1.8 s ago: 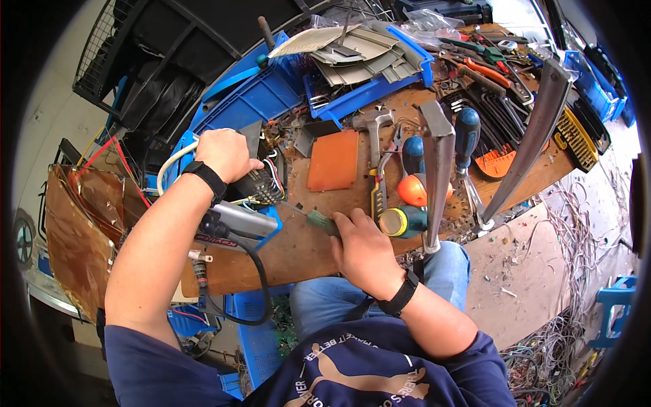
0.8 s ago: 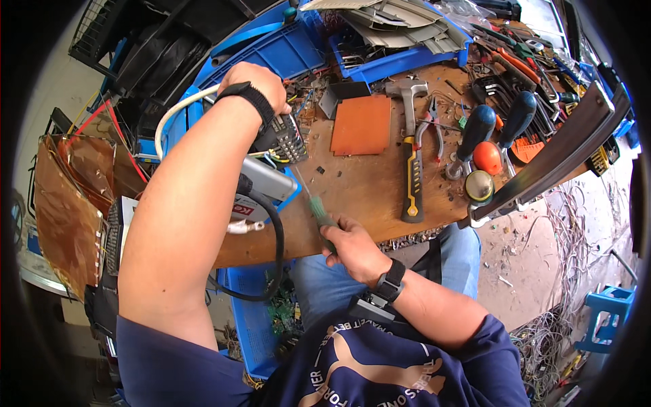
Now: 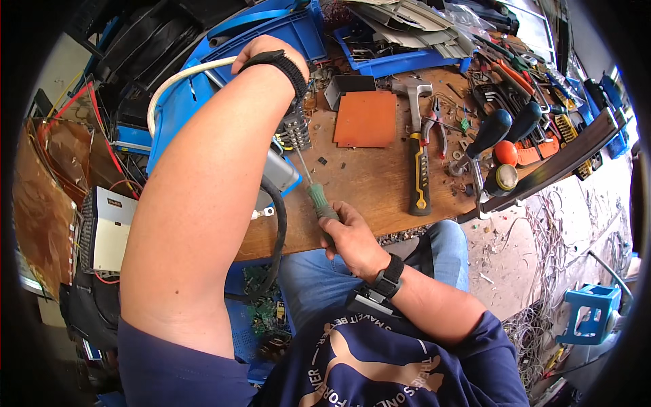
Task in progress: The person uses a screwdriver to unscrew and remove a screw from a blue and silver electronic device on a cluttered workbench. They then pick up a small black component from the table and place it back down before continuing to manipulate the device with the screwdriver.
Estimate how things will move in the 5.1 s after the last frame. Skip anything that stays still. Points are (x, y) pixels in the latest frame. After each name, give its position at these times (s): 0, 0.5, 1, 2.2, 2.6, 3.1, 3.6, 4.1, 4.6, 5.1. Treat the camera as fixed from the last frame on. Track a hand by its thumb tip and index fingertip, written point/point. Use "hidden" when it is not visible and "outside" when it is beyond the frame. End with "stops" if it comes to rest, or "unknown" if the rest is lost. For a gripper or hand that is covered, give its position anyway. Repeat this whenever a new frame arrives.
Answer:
green-handled screwdriver: (317, 194) (320, 187) (311, 187) (322, 181) (317, 180) (322, 171) (327, 173) (328, 169) (323, 177) (321, 177)
left hand: (282, 91)/(267, 79) (266, 91)/(267, 81) (295, 96)/(269, 81) (285, 97)/(261, 84) (283, 94)/(258, 83) (286, 92)/(262, 82) (287, 91)/(263, 81) stops
right hand: (320, 220)/(319, 212) (339, 195)/(326, 204) (329, 197)/(311, 206) (324, 201)/(341, 190) (342, 188)/(324, 199) (354, 174)/(354, 171) (351, 178)/(352, 179) (361, 173)/(350, 181) (336, 194)/(336, 194) (338, 191)/(341, 186)

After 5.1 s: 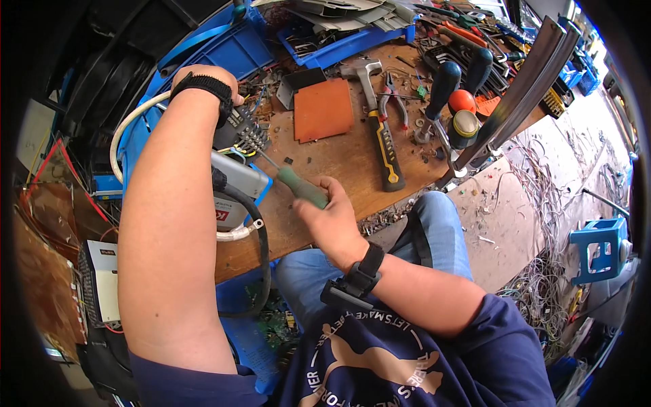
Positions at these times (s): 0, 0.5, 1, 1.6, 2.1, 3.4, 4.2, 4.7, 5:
right hand: (306, 186)/(311, 181) (315, 179)/(301, 194) (307, 190)/(297, 201) (302, 198)/(294, 206) (294, 209)/(296, 209) (303, 201)/(302, 208) stops

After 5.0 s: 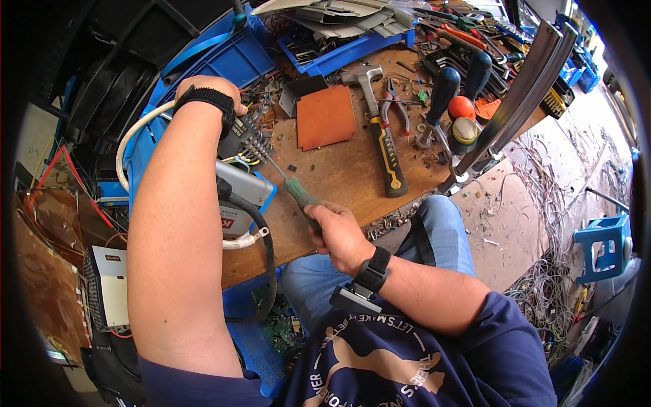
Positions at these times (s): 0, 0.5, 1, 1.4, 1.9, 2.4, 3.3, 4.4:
green-handled screwdriver: (294, 187) (295, 188) (295, 185) (286, 182) (289, 193) (281, 197) (284, 198) (299, 197)
left hand: (245, 111)/(216, 107) (240, 110)/(220, 105) (240, 110)/(220, 104) (242, 110)/(216, 106) (243, 112)/(216, 108) (244, 108)/(222, 102) (307, 252)/(308, 251) (330, 233)/(333, 233)
right hand: (308, 207)/(309, 214) (309, 206)/(306, 215) (309, 200)/(313, 193) (292, 199)/(301, 184) (300, 209)/(295, 211) (286, 208)/(281, 213) (276, 221)/(290, 200) (297, 224)/(313, 204)

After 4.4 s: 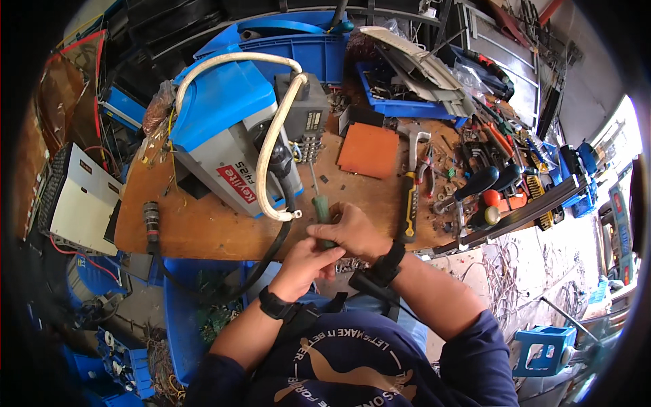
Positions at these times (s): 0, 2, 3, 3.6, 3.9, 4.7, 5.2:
green-handled screwdriver: (321, 207) (320, 204) (321, 205) (322, 211) (318, 234) (307, 263) (303, 263)
left hand: (336, 249)/(337, 250) (328, 241)/(340, 244) (327, 240)/(338, 241) (333, 251)/(338, 247) (332, 275)/(330, 267) (309, 305)/(308, 288) (304, 305)/(302, 290)
right hand: (312, 229)/(327, 218) (326, 215)/(323, 216) (318, 209)/(316, 211) (319, 216)/(324, 212) (320, 166)/(325, 168) (312, 164)/(318, 165) (315, 166)/(318, 163)

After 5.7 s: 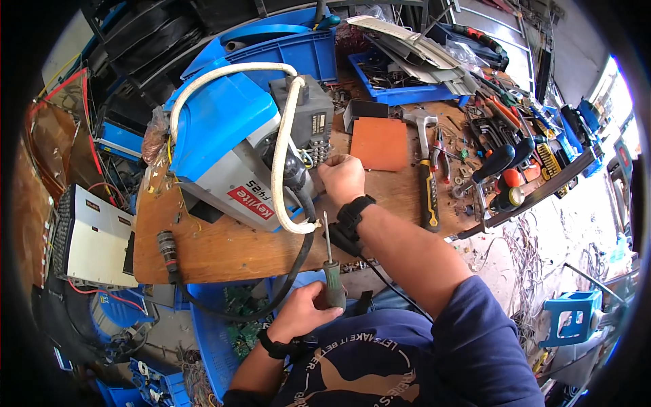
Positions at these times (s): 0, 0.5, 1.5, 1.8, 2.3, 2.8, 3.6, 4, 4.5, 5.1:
green-handled screwdriver: (332, 272) (328, 271) (374, 250) (383, 235) (363, 177) (366, 169) (371, 154) (369, 198) (353, 214) (349, 224)
left hand: (341, 312)/(336, 296) (338, 312)/(334, 295) (374, 308)/(375, 287) (297, 312)/(289, 315) (265, 303)/(270, 308) (266, 301)/(271, 306) (268, 310)/(274, 314) (279, 327)/(280, 329) (338, 242)/(347, 239) (350, 284)/(342, 256)
right hand: (323, 166)/(327, 168) (320, 167)/(328, 167) (384, 281)/(390, 269) (399, 257)/(407, 242) (376, 191)/(382, 182) (360, 153)/(355, 148) (386, 164)/(395, 166) (384, 216)/(384, 219) (366, 232)/(356, 240) (354, 261)/(356, 232)

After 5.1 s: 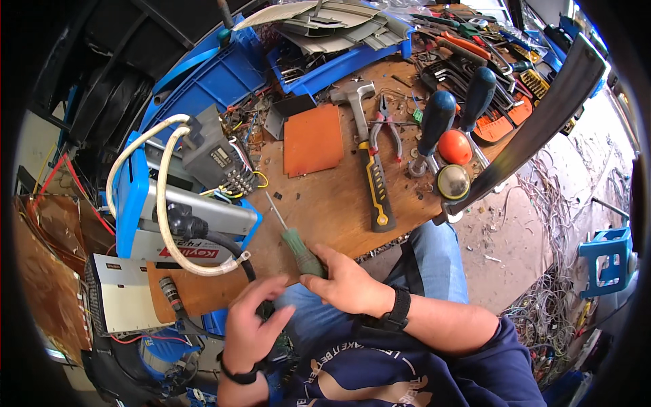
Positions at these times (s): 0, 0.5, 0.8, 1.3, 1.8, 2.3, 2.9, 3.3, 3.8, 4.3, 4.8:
left hand: (292, 308)/(282, 279) (108, 204)/(105, 183) (115, 195)/(107, 175) (114, 198)/(117, 178) unknown
right hand: (304, 278)/(306, 245) (303, 274)/(301, 255) (308, 274)/(303, 261) (302, 267)/(301, 258) (301, 254)/(294, 256) (300, 241)/(292, 245) (299, 248)/(293, 244) (300, 249)/(295, 245) (296, 259)/(294, 250) stops

